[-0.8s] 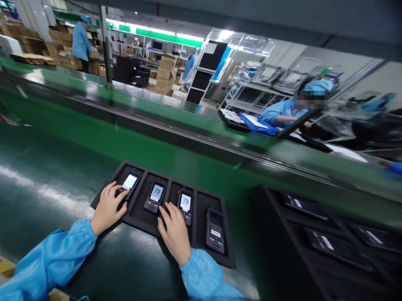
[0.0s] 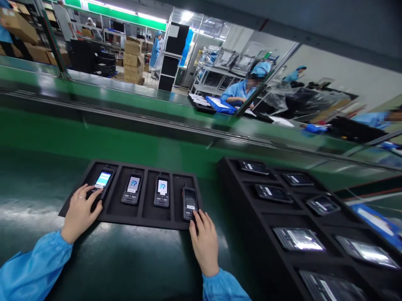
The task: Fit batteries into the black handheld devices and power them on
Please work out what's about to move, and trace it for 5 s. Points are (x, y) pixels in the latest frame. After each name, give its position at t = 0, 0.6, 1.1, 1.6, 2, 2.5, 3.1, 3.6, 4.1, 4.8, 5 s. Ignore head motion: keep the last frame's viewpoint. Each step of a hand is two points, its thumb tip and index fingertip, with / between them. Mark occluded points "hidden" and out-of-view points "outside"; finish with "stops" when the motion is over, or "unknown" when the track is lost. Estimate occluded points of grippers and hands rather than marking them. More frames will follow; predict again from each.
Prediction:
left hand: (99, 200)/(101, 191) (99, 200)/(101, 190) (99, 201)/(102, 190) (99, 201)/(103, 190) (100, 201)/(102, 191) (107, 182)/(104, 168) (105, 184)/(108, 175) (109, 185)/(109, 176) (109, 185)/(108, 175) (105, 185)/(106, 181) (96, 184)/(104, 182)
right hand: (191, 224)/(194, 212) (195, 223)/(194, 212) (193, 223)/(194, 212) (193, 224)/(193, 213) (194, 225)/(193, 213) (194, 204)/(198, 193) (193, 204)/(196, 194) (194, 203)/(203, 192) (194, 203)/(203, 192) (200, 205)/(202, 194) (204, 208)/(199, 199)

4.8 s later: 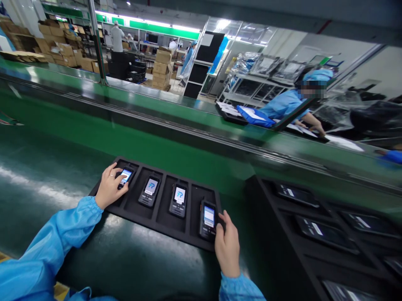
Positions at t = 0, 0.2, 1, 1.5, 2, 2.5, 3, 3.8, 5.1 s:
black handheld device: (124, 178) (124, 178) (124, 178) (124, 178) (124, 178) (124, 178) (124, 176) (167, 219) (143, 232)
left hand: (125, 181)/(126, 178) (118, 179)/(124, 178) (118, 180)/(124, 179) (117, 176)/(123, 168) (121, 175)/(118, 163) (128, 181)/(124, 166) (127, 181)/(120, 165) (177, 219)/(174, 176) (144, 236)/(140, 200)
right hand: (221, 224)/(224, 211) (225, 228)/(219, 216) (219, 226)/(212, 218) (218, 224)/(214, 214) (222, 226)/(226, 212) (221, 226)/(223, 212) (220, 226)/(222, 212) (171, 247)/(175, 234) (147, 259)/(153, 226)

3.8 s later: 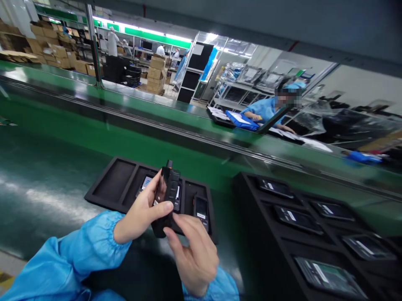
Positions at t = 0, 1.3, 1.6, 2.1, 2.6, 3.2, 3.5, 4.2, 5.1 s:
black handheld device: (166, 199) (144, 217) (147, 215) (151, 217) (149, 220) (152, 220) (149, 217) (120, 180) (114, 192)
black handheld device: (145, 186) (145, 186) (145, 186) (145, 186) (145, 186) (145, 186) (145, 186) (145, 186) (151, 202)
left hand: (174, 200)/(170, 168) (144, 221)/(139, 193) (144, 233)/(144, 195) (151, 237)/(146, 196) (151, 237)/(146, 198) (149, 241)/(147, 196) (152, 236)/(147, 197) (125, 185)/(120, 167) (156, 202)/(151, 185)
right hand: (169, 226)/(172, 213) (147, 242)/(152, 215) (149, 241)/(155, 215) (150, 244)/(157, 216) (149, 245)/(157, 219) (154, 248)/(160, 216) (148, 243)/(158, 213) (166, 231)/(160, 221) (162, 229)/(164, 217)

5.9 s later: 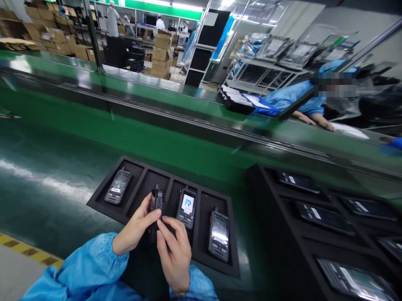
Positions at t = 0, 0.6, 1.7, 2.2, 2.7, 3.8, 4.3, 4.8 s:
black handheld device: (156, 212) (157, 211) (161, 211) (151, 191) (149, 194) stops
black handheld device: (187, 208) (187, 208) (187, 208) (187, 208) (188, 207) (157, 218) (157, 218) (152, 227)
left hand: (159, 207)/(158, 192) (157, 221)/(151, 189) (160, 222)/(154, 190) (155, 197)/(146, 170) (194, 214)/(192, 187) (160, 211)/(154, 190) (159, 211)/(152, 188) (153, 234)/(145, 197)
right hand: (162, 233)/(158, 220) (159, 231)/(163, 207) (161, 232)/(169, 206) (189, 212)/(194, 201) (210, 215)/(212, 205) (166, 229)/(164, 223) (162, 236)/(161, 224) (153, 252)/(158, 220)

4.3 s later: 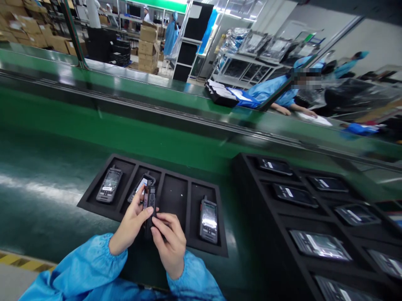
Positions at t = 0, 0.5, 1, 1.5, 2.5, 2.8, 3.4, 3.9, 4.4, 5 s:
black handheld device: (150, 211) (146, 220) (147, 232) (150, 234) (174, 204) stops
black handheld device: (209, 221) (209, 221) (209, 221) (209, 221) (209, 212) (206, 213) (140, 221) (141, 226) (149, 224) (149, 227)
left hand: (152, 204)/(144, 184) (147, 226)/(137, 193) (151, 248)/(140, 203) (150, 254)/(144, 200) (153, 209)/(153, 190) (149, 231)/(153, 219) (133, 207)/(140, 203) (136, 208)/(140, 210) (145, 215)/(137, 191) (148, 231)/(139, 194)
right hand: (156, 227)/(154, 216) (147, 243)/(151, 213) (146, 260)/(151, 222) (150, 263)/(156, 223) (205, 217)/(219, 205) (201, 218)/(216, 207) (153, 243)/(157, 238) (154, 248)/(149, 242) (149, 254)/(157, 217) (152, 249)/(155, 219)

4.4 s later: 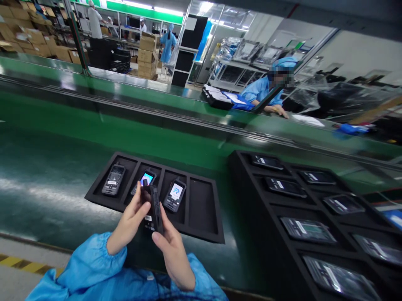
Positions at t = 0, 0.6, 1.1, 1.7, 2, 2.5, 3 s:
black handheld device: (153, 210) (153, 212) (152, 214) (154, 214) (152, 214) (154, 215) (160, 217)
left hand: (148, 202)/(140, 184) (152, 215)/(142, 186) (154, 222)/(141, 187) (149, 218)/(145, 187) (154, 226)/(144, 189) (146, 221)/(146, 187) (160, 227)/(147, 192)
right hand: (153, 232)/(159, 203) (156, 229)/(157, 206) (149, 238)/(156, 207) (155, 234)/(159, 206) (150, 236)/(157, 208) (153, 236)/(160, 208) (167, 223)/(162, 208)

